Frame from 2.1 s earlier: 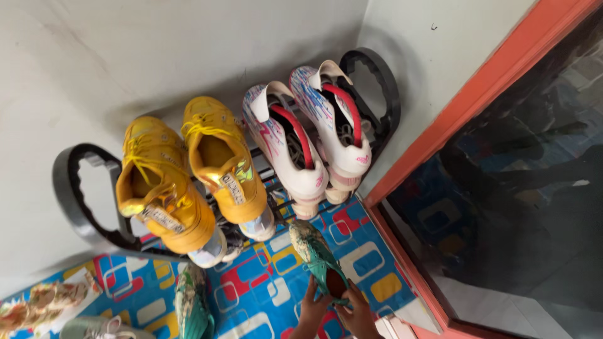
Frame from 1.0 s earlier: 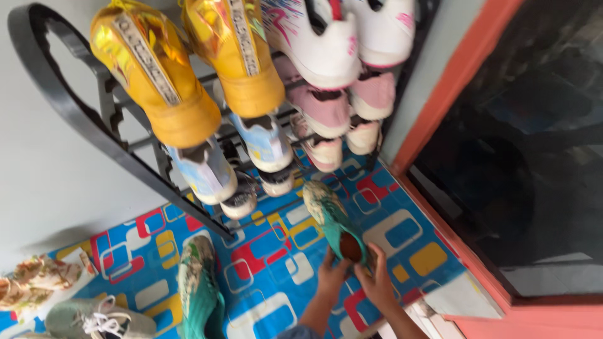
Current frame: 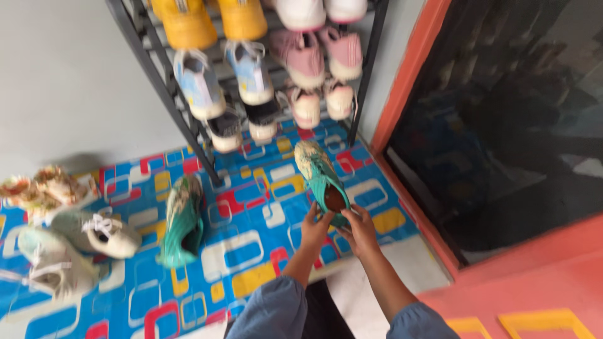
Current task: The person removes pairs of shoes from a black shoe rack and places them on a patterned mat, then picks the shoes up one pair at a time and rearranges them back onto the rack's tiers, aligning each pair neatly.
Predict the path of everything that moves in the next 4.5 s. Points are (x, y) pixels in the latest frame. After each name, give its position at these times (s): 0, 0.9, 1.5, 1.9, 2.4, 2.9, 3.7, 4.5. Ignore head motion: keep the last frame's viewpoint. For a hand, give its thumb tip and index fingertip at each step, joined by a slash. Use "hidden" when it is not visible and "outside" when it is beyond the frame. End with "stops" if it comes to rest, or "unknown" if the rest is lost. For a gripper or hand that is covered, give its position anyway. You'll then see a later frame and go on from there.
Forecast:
teal patterned sneaker: (322, 183) (326, 129) (325, 130) stops
teal patterned sneaker: (183, 222) (183, 222) (183, 222) (183, 222) (183, 222) (183, 222) (209, 229) (233, 238)
left hand: (331, 212)/(318, 200) (331, 165)/(317, 147) (333, 163)/(318, 145) (312, 184)/(295, 166) (221, 235)/(207, 222) (164, 259)/(159, 252) (188, 265)/(205, 260) (230, 264)/(233, 258)
right hand: (345, 211)/(350, 204) (335, 136)/(335, 136) (331, 139)/(337, 138) (325, 160)/(328, 156) (268, 220)/(266, 216) (212, 259)/(209, 249) (226, 258)/(228, 248) (260, 276)/(257, 248)

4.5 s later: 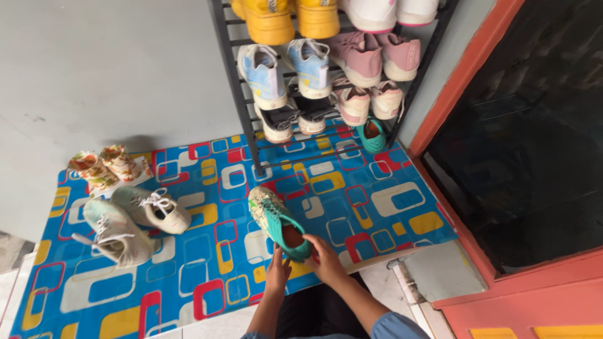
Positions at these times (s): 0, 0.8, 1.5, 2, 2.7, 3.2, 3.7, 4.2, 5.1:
teal patterned sneaker: (279, 224) (326, 181) (340, 139) (341, 138) (344, 135) (350, 134) stops
left hand: (277, 248)/(276, 243) (330, 210)/(317, 200) (340, 176)/(331, 158) (341, 170)/(330, 152) (350, 156)/(341, 141) (356, 151)/(349, 140) (355, 157)/(342, 137) (300, 200)/(300, 203) (167, 251)/(137, 251)
right hand: (305, 261)/(304, 235) (338, 223)/(343, 205) (344, 162)/(351, 145) (345, 156)/(351, 139) (370, 146)/(376, 133) (375, 143)/(382, 130) (377, 144)/(388, 129) (328, 198)/(330, 196) (208, 221)/(204, 216)

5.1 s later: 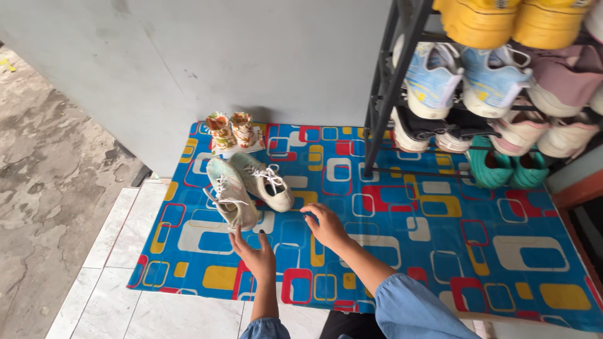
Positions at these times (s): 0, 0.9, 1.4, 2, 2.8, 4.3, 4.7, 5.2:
white and mint laced sneaker: (263, 182) (278, 187) (339, 227) (411, 257) (416, 254) (391, 156) (398, 163) (398, 163)
left hand: (263, 233)/(238, 225) (279, 230)/(257, 218) (339, 259)/(332, 245) (393, 275)/(387, 266) (400, 289)/(391, 272) (386, 206)/(378, 181) (384, 203)/(371, 187) (304, 253)/(297, 243)
right hand: (305, 217)/(303, 210) (297, 216)/(300, 205) (358, 268)/(364, 257) (415, 301)/(424, 286) (414, 304)/(423, 283) (390, 184)/(401, 162) (392, 194)/(408, 172) (339, 249)/(342, 231)

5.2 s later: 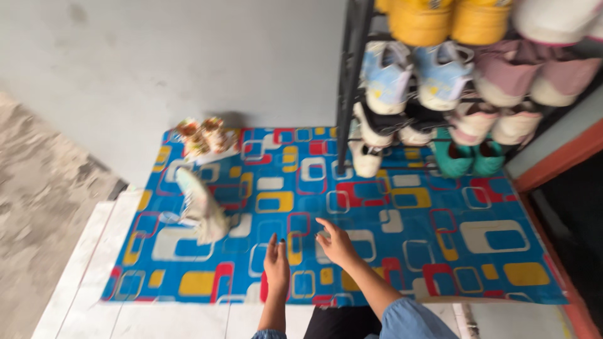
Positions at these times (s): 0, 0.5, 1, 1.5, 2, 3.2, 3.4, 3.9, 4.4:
white and mint laced sneaker: (202, 206) (202, 206) (211, 199) (266, 224) (276, 233) (414, 172) (407, 154) (396, 148) (395, 158)
left hand: (283, 243)/(276, 234) (222, 238)/(203, 234) (230, 227)/(222, 223) (285, 257)/(280, 249) (277, 264)/(272, 252) (401, 207)/(394, 193) (394, 187)/(387, 176) (388, 166)/(381, 157) (388, 176)/(383, 167)
right hand: (316, 236)/(317, 218) (278, 235)/(275, 220) (290, 234)/(287, 221) (308, 239)/(304, 226) (298, 277)/(293, 255) (411, 212)/(420, 199) (403, 186)/(411, 173) (395, 164)/(400, 152) (398, 169)/(406, 152)

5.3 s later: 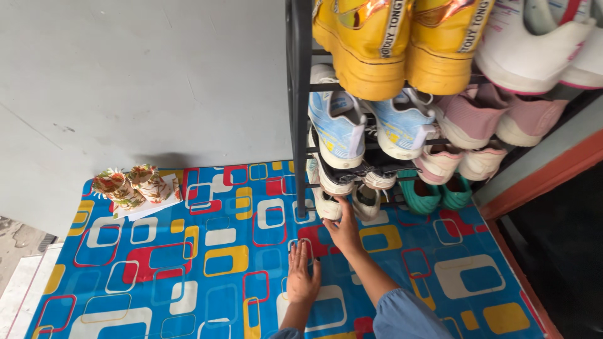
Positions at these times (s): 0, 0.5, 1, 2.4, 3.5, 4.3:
left hand: (315, 260)/(303, 240) (315, 258)/(301, 239) (316, 259)/(302, 239) (323, 262)/(311, 241) (369, 216)/(371, 200) (373, 215)/(376, 201)
right hand: (323, 219)/(335, 196) (318, 216)/(331, 196) (326, 220)/(338, 195) (379, 219)/(389, 200) (406, 210)/(417, 194) (398, 213)/(407, 195)

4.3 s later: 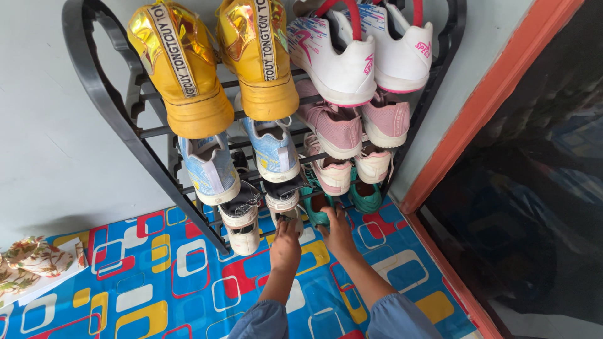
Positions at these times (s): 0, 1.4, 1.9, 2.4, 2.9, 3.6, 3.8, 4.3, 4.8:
teal patterned sneaker: (365, 194) (368, 190) (350, 197) (346, 199) (347, 200) (346, 205) stops
white and mint laced sneaker: (243, 237) (244, 230) (253, 226) (254, 225) (252, 231) (241, 242) stops
black sneaker with white sole: (238, 207) (238, 207) (238, 207) (238, 207) (238, 207) (238, 207) (238, 207) (241, 201) (248, 193)
left hand: (295, 234)/(296, 219) (257, 241)/(250, 228) (267, 236)/(259, 224) (267, 238)/(260, 225) (282, 254)/(271, 229) (251, 237)/(221, 220) (249, 221)/(218, 197) (254, 212)/(234, 196) (264, 209)/(249, 202)
right hand: (319, 227)/(323, 208) (366, 205)/(369, 191) (348, 210)/(351, 196) (342, 213)/(346, 195) (350, 216)/(353, 202) (313, 212)/(315, 194) (283, 208)/(289, 182) (274, 211)/(281, 187) (281, 208)/(289, 189)

